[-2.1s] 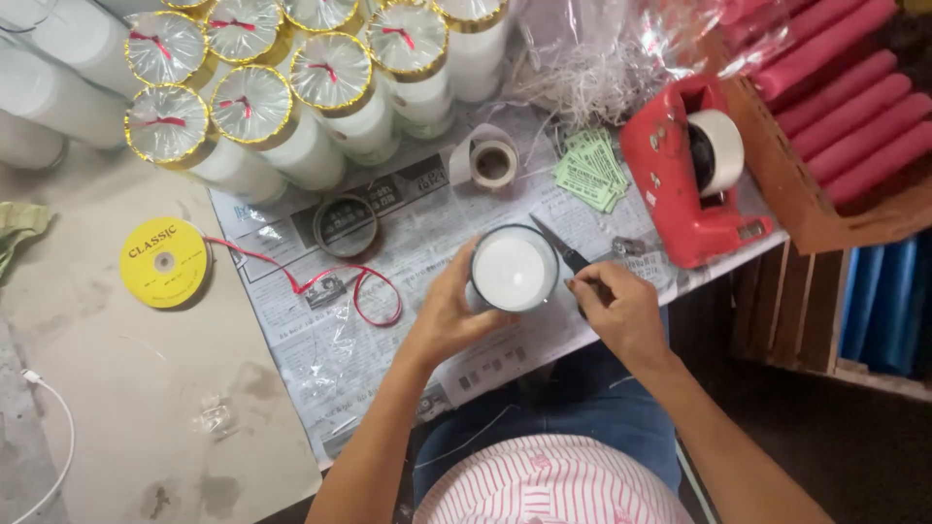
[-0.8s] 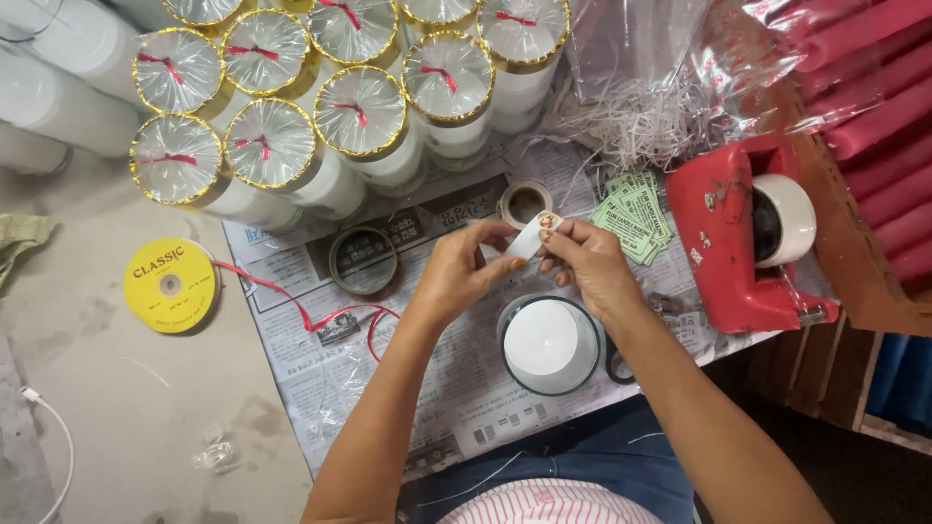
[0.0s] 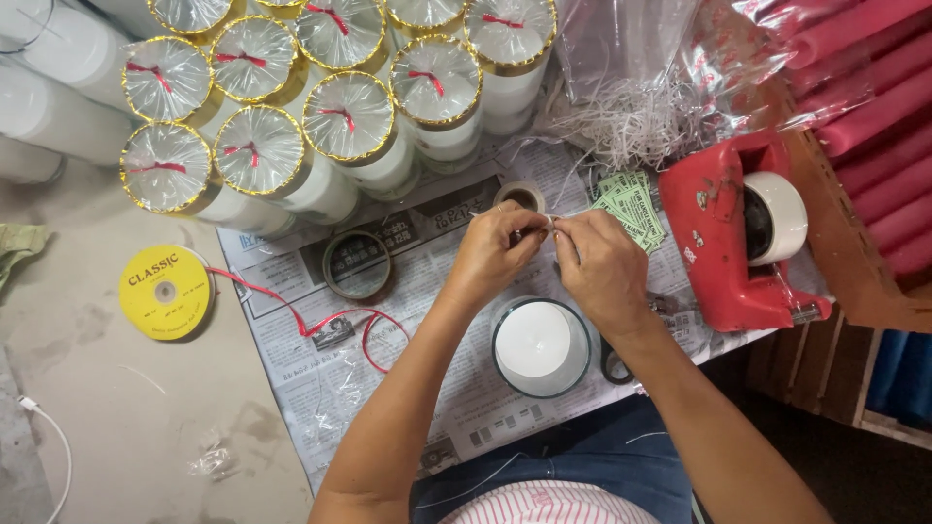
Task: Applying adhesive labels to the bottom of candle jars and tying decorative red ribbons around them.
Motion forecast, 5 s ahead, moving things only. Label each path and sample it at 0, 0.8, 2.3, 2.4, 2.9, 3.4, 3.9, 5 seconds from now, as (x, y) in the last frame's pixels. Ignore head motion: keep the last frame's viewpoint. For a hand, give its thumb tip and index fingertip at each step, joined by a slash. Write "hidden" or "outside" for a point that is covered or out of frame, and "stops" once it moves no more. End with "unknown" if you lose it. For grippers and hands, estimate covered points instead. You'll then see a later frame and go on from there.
glass jar with white candle: (540, 346) (540, 346) (558, 386) (557, 389) (552, 394) (548, 386) (552, 341) (554, 341)
small oval sticker: (550, 223) (591, 326) (588, 402) (576, 401) (566, 399) hidden hidden hidden
roll of gold tape: (357, 265) (357, 265) (357, 265) (357, 265) (357, 265) (357, 265) (360, 260) (537, 452)
left hand: (544, 233)/(550, 226) (560, 343)/(588, 324) (547, 344)/(566, 313) (545, 343)/(564, 312) (541, 359)/(545, 308) (548, 391)/(555, 309) (397, 291)/(378, 269) (526, 467)/(536, 450)
right hand: (558, 233)/(557, 230) (603, 336)/(590, 338) (603, 403)/(597, 401) (589, 405)/(583, 401) (569, 403)/(575, 400) (546, 403)/(577, 335) (527, 381)/(576, 297) (565, 444)/(546, 438)

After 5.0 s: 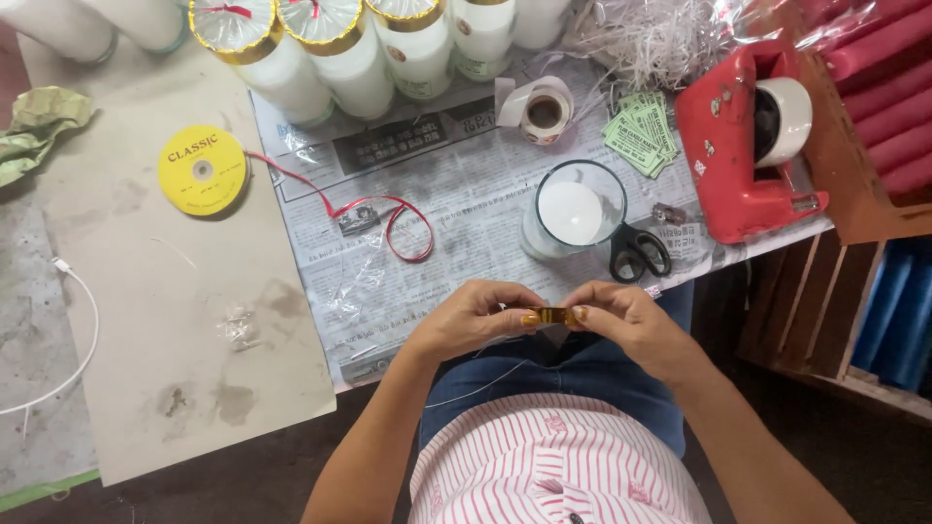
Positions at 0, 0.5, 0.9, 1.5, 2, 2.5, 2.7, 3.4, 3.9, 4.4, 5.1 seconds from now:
roll of gold tape: (550, 316) (562, 313) (569, 305) (555, 289) (544, 297) (505, 265) (446, 235) (450, 220) (454, 217) (458, 209) (464, 196)
left hand: (541, 322)/(550, 314) (551, 324)/(557, 316) (571, 326)/(567, 316) (578, 321)/(565, 316) (568, 318)/(554, 313) (527, 309)/(504, 320) (494, 260)/(460, 283) (501, 249)/(464, 271) (503, 248)/(469, 267) (504, 243)/(472, 259) (502, 240)/(479, 243)
right hand: (577, 311)/(558, 308) (581, 313)/(575, 308) (617, 280)/(603, 275) (592, 288)/(594, 297) (582, 309)/(574, 298) (632, 259)/(640, 263) (639, 256)/(647, 262) (641, 252)/(650, 261) (644, 250)/(652, 259) (644, 241)/(652, 248) (630, 211)/(643, 216)

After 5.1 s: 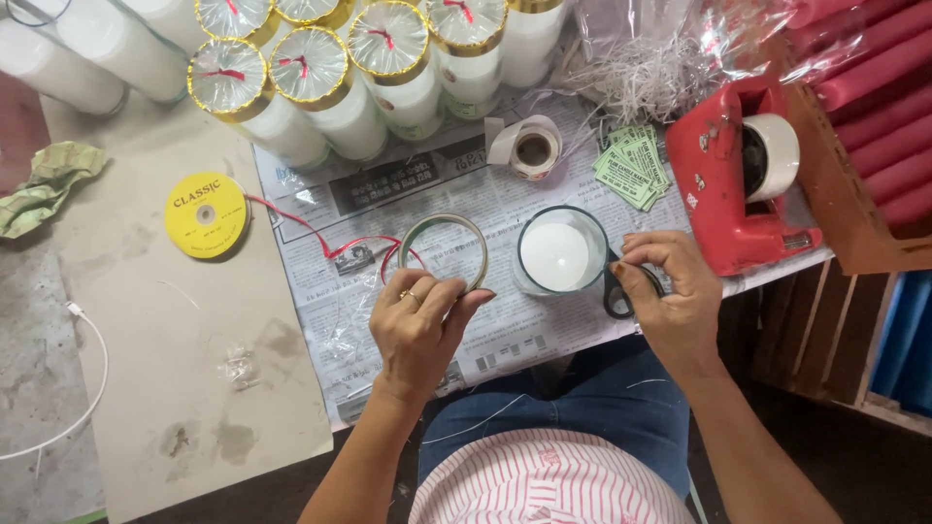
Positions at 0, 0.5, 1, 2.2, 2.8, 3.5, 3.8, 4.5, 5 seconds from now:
glass jar with white candle: (561, 253) (561, 253) (560, 255) (568, 254) (564, 265) (558, 263) (561, 263) (568, 273) (567, 261)
roll of gold tape: (443, 255) (445, 259) (443, 254) (474, 273) (456, 220) (460, 271) (465, 275) (467, 213) (469, 235)
left hand: (486, 290)/(463, 293) (485, 293)/(466, 295) (484, 284)/(461, 288) (537, 292)/(508, 304) (489, 261)/(464, 258) (525, 295)/(493, 301) (524, 297)/(497, 307) (497, 256)/(472, 253) (514, 271)/(489, 272)
right hand: (614, 258)/(627, 263) (613, 233)/(624, 240) (532, 303)/(612, 210) (526, 314)/(608, 218) (529, 303)/(588, 224) (572, 310)/(546, 212) (523, 327)/(597, 228) (544, 323)/(580, 228) (582, 309)/(565, 210)

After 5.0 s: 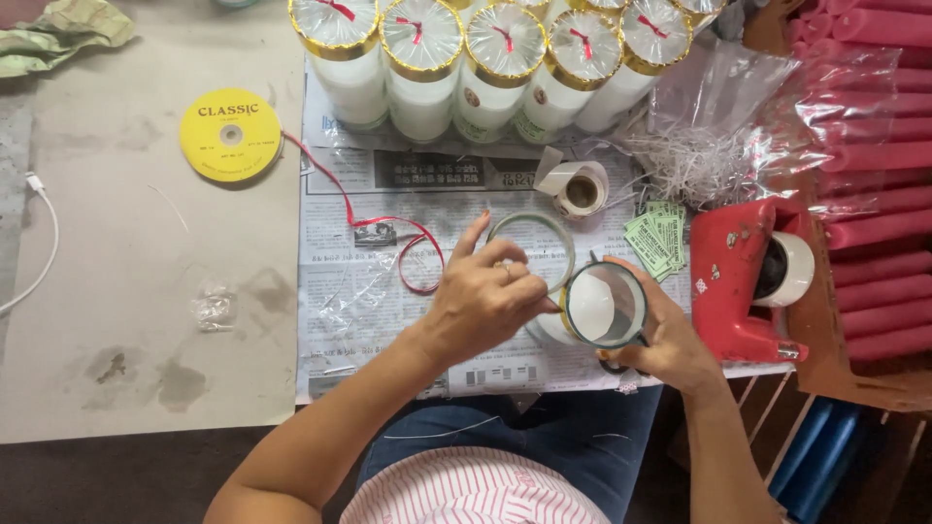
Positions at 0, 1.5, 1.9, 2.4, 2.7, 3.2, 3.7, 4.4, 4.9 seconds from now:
roll of gold tape: (530, 253) (542, 252) (535, 259) (527, 289) (515, 217) (568, 224) (545, 243) (530, 285) (545, 215)
left hand: (564, 302)/(537, 294) (580, 305)/(554, 295) (569, 304)/(546, 301) (578, 323)/(547, 330) (532, 267)/(508, 263) (579, 274)/(558, 262) (567, 288)/(545, 282) (574, 319)/(543, 326) (557, 267)/(535, 254)
right hand: (598, 355)/(611, 258) (594, 354)/(599, 249) (564, 336)/(645, 270) (560, 327)/(644, 272) (565, 339)/(640, 276) (587, 361)/(624, 266) (568, 358)/(646, 266) (561, 329)/(645, 274) (570, 353)/(629, 277)

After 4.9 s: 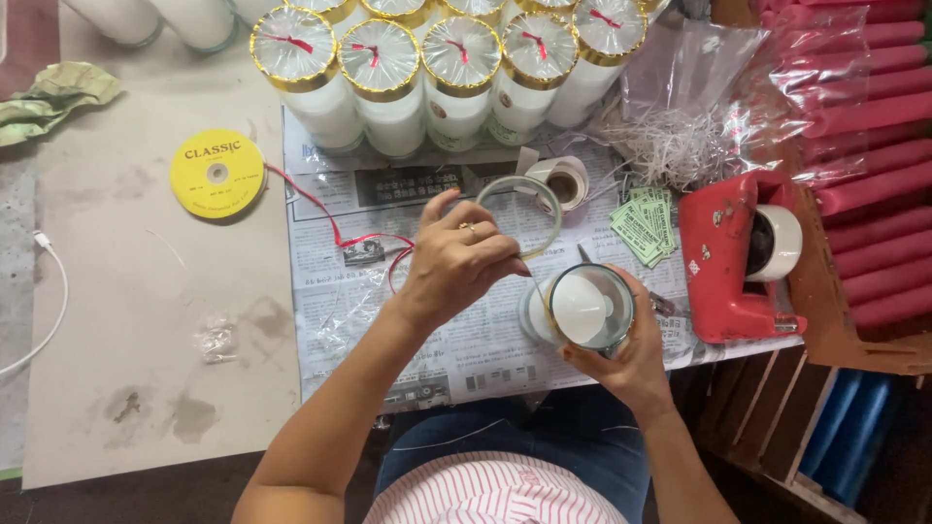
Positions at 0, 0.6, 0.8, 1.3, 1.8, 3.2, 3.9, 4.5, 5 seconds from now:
black-handled scissors: (613, 309) (613, 309) (613, 309) (613, 309) (613, 309) (613, 309) (613, 309) (613, 309) (610, 356)
roll of gold tape: (517, 217) (515, 252) (515, 252) (509, 289) (507, 217) (500, 287) (525, 218) (521, 232) (526, 239)
left hand: (534, 266)/(512, 256) (548, 299)/(524, 292) (547, 296)/(523, 293) (555, 319)/(528, 326) (522, 266)/(500, 260) (549, 320)/(527, 322) (541, 261)/(524, 256) (549, 270)/(531, 273) (540, 277)/(525, 283)
right hand: (560, 349)/(611, 269) (595, 349)/(593, 255) (560, 361)/(628, 261) (545, 332)/(628, 269) (546, 343)/(613, 272) (540, 329)/(624, 268) (557, 350)/(609, 270) (639, 343)/(651, 318) (641, 358)/(650, 335)

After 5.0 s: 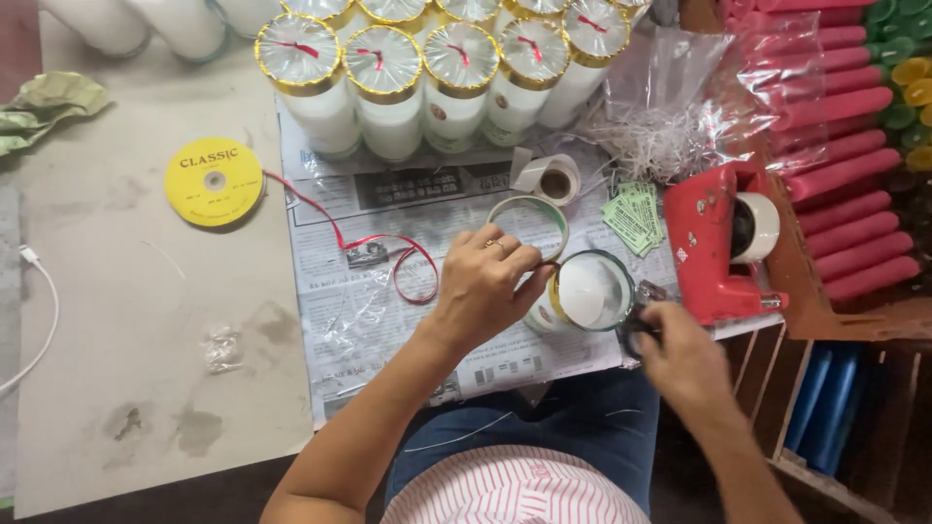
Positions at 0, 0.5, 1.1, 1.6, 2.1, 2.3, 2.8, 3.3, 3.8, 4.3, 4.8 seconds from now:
glass jar with white candle: (585, 293) (585, 293) (585, 293) (585, 293) (592, 295) (586, 291) (586, 262) stops
black-handled scissors: (632, 320) (671, 280) (539, 274) (646, 288) (611, 287) (623, 288) stops
roll of gold tape: (527, 231) (529, 225) (538, 222) (423, 211) stops
piece of clear tape: hidden hidden hidden hidden hidden hidden (748, 273) (777, 336) (692, 363) (670, 358) (613, 355)
left hand: (547, 264)/(534, 271) (529, 262)/(529, 272) (527, 253)/(530, 271) (447, 234)/(455, 207) (611, 344)/(564, 253) (606, 335)/(562, 249) (593, 322)/(520, 231) (559, 334)/(510, 256) (595, 371)/(595, 351) (660, 365)/(652, 366) (614, 354)/(610, 351)
right hand: (638, 341)/(644, 319) (765, 324)/(727, 246) (639, 272)/(670, 251) (661, 316)/(653, 285) (609, 322)/(618, 302) (700, 330)/(707, 312) (758, 271)/(753, 272) (786, 340)/(785, 341) (699, 359)/(691, 371) (697, 345)/(677, 337) (648, 368)/(621, 351)

